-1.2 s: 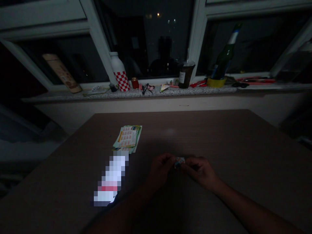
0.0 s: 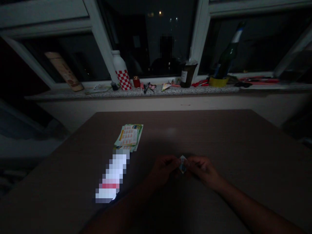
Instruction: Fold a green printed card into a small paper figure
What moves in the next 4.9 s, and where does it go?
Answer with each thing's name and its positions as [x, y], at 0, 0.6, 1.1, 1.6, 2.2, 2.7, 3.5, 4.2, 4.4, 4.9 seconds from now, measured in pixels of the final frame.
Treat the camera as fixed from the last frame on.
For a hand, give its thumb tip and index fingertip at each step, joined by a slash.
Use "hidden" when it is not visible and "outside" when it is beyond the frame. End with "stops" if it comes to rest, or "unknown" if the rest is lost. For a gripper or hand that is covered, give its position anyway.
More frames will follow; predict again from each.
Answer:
folded green printed card: [183, 164] [184, 169] [186, 170] [187, 175] [184, 177] [185, 176] [186, 176] [187, 174] [186, 173] [183, 167]
left hand: [181, 160]/[182, 170] [184, 165]/[187, 178] [184, 166]/[184, 177] [185, 169]/[190, 180] [183, 169]/[181, 177] [184, 166]/[181, 175] [184, 166]/[180, 176] [184, 164]/[181, 174] [182, 161]/[182, 173] [180, 159]/[180, 168]
right hand: [186, 162]/[185, 173] [187, 166]/[188, 178] [188, 167]/[190, 179] [188, 171]/[187, 179] [185, 173]/[186, 181] [186, 170]/[185, 179] [187, 169]/[188, 179] [187, 163]/[189, 175] [188, 162]/[188, 174] [187, 168]/[182, 160]

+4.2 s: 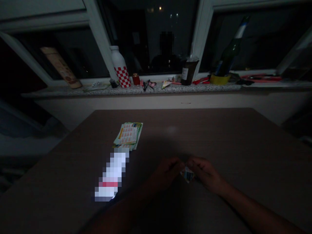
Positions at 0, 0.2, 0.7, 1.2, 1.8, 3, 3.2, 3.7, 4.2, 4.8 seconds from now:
folded green printed card: [187, 174] [187, 172] [183, 166] [186, 166] [186, 175] [185, 162] [184, 163] [182, 165] [182, 168] [186, 159]
left hand: [184, 163]/[182, 173] [183, 160]/[182, 172] [180, 158]/[180, 167] [182, 164]/[180, 174] [184, 163]/[182, 176] [180, 163]/[180, 169] [180, 164]/[180, 163] [181, 165]/[181, 166] [178, 162]/[178, 165] [174, 162]/[174, 164]
right hand: [188, 162]/[189, 175] [189, 161]/[188, 173] [188, 168]/[182, 159] [185, 169]/[188, 175] [188, 166]/[189, 180] [185, 163]/[185, 166] [185, 166]/[182, 167] [185, 167]/[182, 169] [187, 166]/[183, 169] [195, 153]/[192, 155]

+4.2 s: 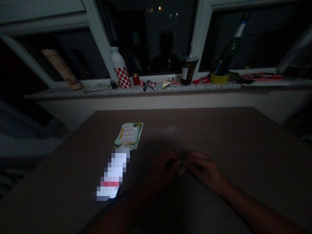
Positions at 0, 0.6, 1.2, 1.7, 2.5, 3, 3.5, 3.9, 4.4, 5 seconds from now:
folded green printed card: [182, 167] [186, 158] [195, 162] [197, 162] [188, 170] [184, 162] [186, 165] [187, 168] [187, 171] [179, 169]
left hand: [178, 162]/[179, 164] [174, 162]/[174, 163] [188, 177]/[190, 176] [193, 180]/[193, 179] [188, 166]/[186, 171] [183, 161]/[182, 167] [185, 163]/[183, 169] [187, 167]/[184, 172] [187, 170]/[184, 174] [180, 165]/[179, 169]
right hand: [187, 165]/[183, 168] [195, 152]/[192, 154] [199, 149]/[197, 154] [199, 150]/[198, 152] [188, 157]/[187, 156] [186, 161]/[190, 173] [188, 160]/[190, 174] [189, 160]/[192, 174] [190, 159]/[194, 175] [190, 164]/[186, 156]

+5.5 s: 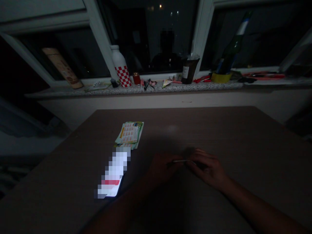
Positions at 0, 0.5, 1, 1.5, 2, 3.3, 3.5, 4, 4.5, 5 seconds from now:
folded green printed card: [180, 161] [182, 163] [185, 161] [186, 161] [186, 164] [187, 158] [184, 156] [181, 157] [180, 158] [182, 161]
left hand: [182, 164]/[183, 160] [181, 164]/[184, 165] [182, 163]/[183, 163] [180, 160]/[181, 166] [180, 163]/[180, 166] [184, 164]/[182, 161] [183, 164]/[182, 161] [181, 160]/[182, 157] [180, 160]/[182, 161] [183, 163]/[181, 165]
right hand: [189, 164]/[186, 163] [188, 165]/[185, 166] [186, 163]/[185, 162] [187, 161]/[186, 163] [184, 163]/[183, 165] [187, 164]/[184, 153] [187, 162]/[184, 152] [186, 161]/[183, 152] [186, 162]/[187, 157] [186, 162]/[190, 165]

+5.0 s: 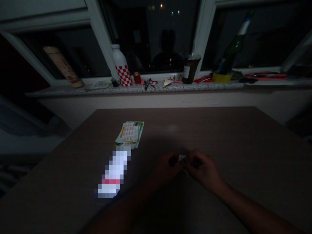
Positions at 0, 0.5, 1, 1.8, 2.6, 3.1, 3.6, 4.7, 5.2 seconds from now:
folded green printed card: [183, 161] [178, 156] [178, 160] [156, 135] stops
left hand: [183, 162]/[181, 165] [181, 159]/[179, 160] [179, 157]/[179, 161] [155, 145]/[156, 140] [160, 152]/[156, 140] [143, 178]/[135, 156] [122, 193]/[111, 185] [122, 191]/[111, 183] [123, 188]/[111, 181]
right hand: [186, 162]/[190, 165] [185, 166]/[178, 156] [182, 164]/[173, 155] [158, 139]/[156, 142] [162, 144]/[160, 135] [160, 170]/[160, 145] [161, 166]/[160, 145] [163, 165]/[160, 150] [163, 165]/[161, 151]

